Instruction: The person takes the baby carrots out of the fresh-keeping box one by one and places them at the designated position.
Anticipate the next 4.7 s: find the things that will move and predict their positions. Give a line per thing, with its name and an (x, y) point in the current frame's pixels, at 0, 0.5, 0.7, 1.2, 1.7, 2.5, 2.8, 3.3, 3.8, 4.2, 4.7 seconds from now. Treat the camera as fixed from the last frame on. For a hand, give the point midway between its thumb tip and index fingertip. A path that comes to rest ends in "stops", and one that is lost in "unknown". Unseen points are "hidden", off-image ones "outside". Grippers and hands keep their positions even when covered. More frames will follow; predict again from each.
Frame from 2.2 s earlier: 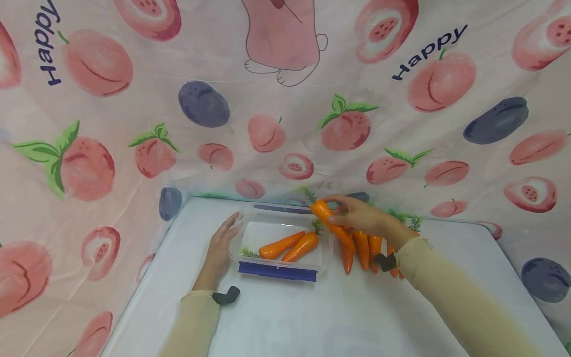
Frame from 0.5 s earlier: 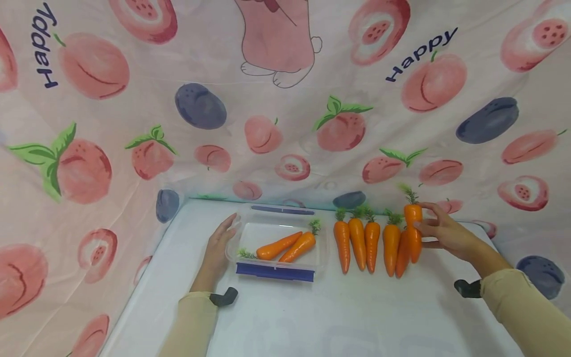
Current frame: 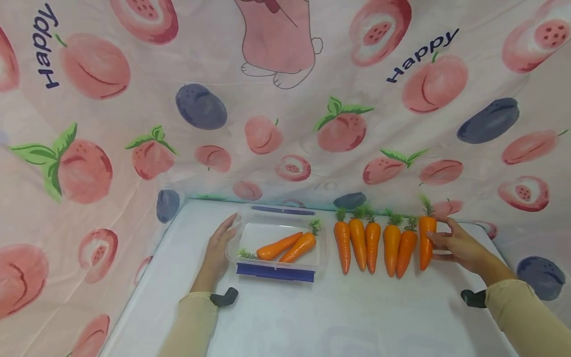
orange toy carrot with green top: (427, 240) (419, 247) (414, 249) (413, 251) stops
right hand: (429, 226) (422, 234) (418, 235) (417, 236) (416, 237) (418, 232) (402, 227) (367, 222) (332, 218) (309, 219) (282, 224)

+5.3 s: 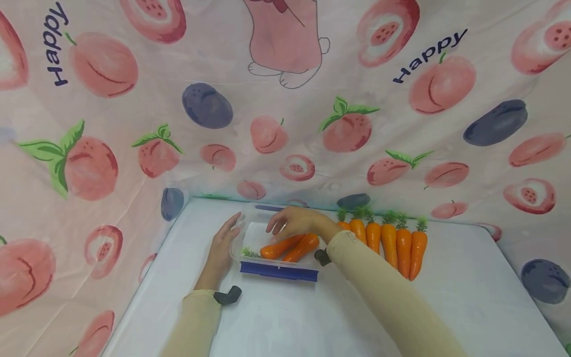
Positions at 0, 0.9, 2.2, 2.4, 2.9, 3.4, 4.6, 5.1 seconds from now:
orange toy carrot with green top: (280, 248) (279, 248) (280, 245) (280, 241) (288, 228) (306, 212) (376, 213) (405, 222)
right hand: (271, 238) (272, 249) (277, 249) (277, 244) (285, 229) (304, 212) (373, 206) (404, 214)

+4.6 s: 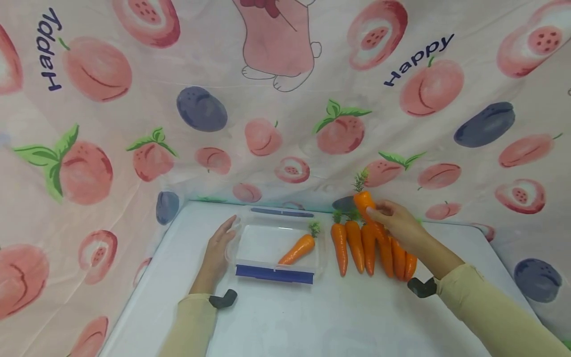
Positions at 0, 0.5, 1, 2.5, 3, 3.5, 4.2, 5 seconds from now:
orange toy carrot with green top: (370, 214) (400, 223) (425, 237) (430, 258) stops
right hand: (368, 207) (398, 215) (423, 222) (436, 248) (433, 247) (435, 246) (445, 240) (369, 213)

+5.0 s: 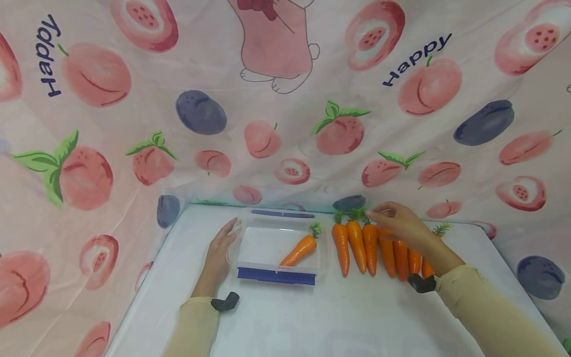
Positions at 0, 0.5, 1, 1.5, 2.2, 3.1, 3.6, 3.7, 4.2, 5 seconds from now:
orange toy carrot with green top: (301, 250) (301, 250) (301, 250) (290, 248) (282, 248) (286, 248) (278, 247) (278, 247) (274, 243) (294, 229)
right hand: (370, 213) (315, 212) (288, 222) (285, 228) (276, 229) (286, 235) (283, 234) (283, 234) (283, 227) (299, 207)

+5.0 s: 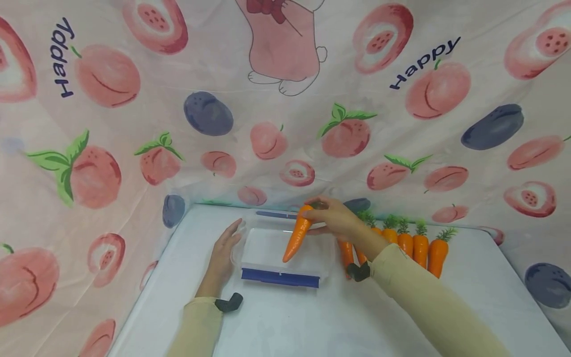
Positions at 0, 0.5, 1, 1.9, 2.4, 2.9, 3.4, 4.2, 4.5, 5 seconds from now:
orange toy carrot with green top: (299, 231) (345, 224) (374, 234) (425, 243) (452, 247) (459, 260) (450, 265) stops
right hand: (304, 209) (352, 194) (379, 201) (430, 215) (453, 224) (461, 238) (459, 246) (458, 251) stops

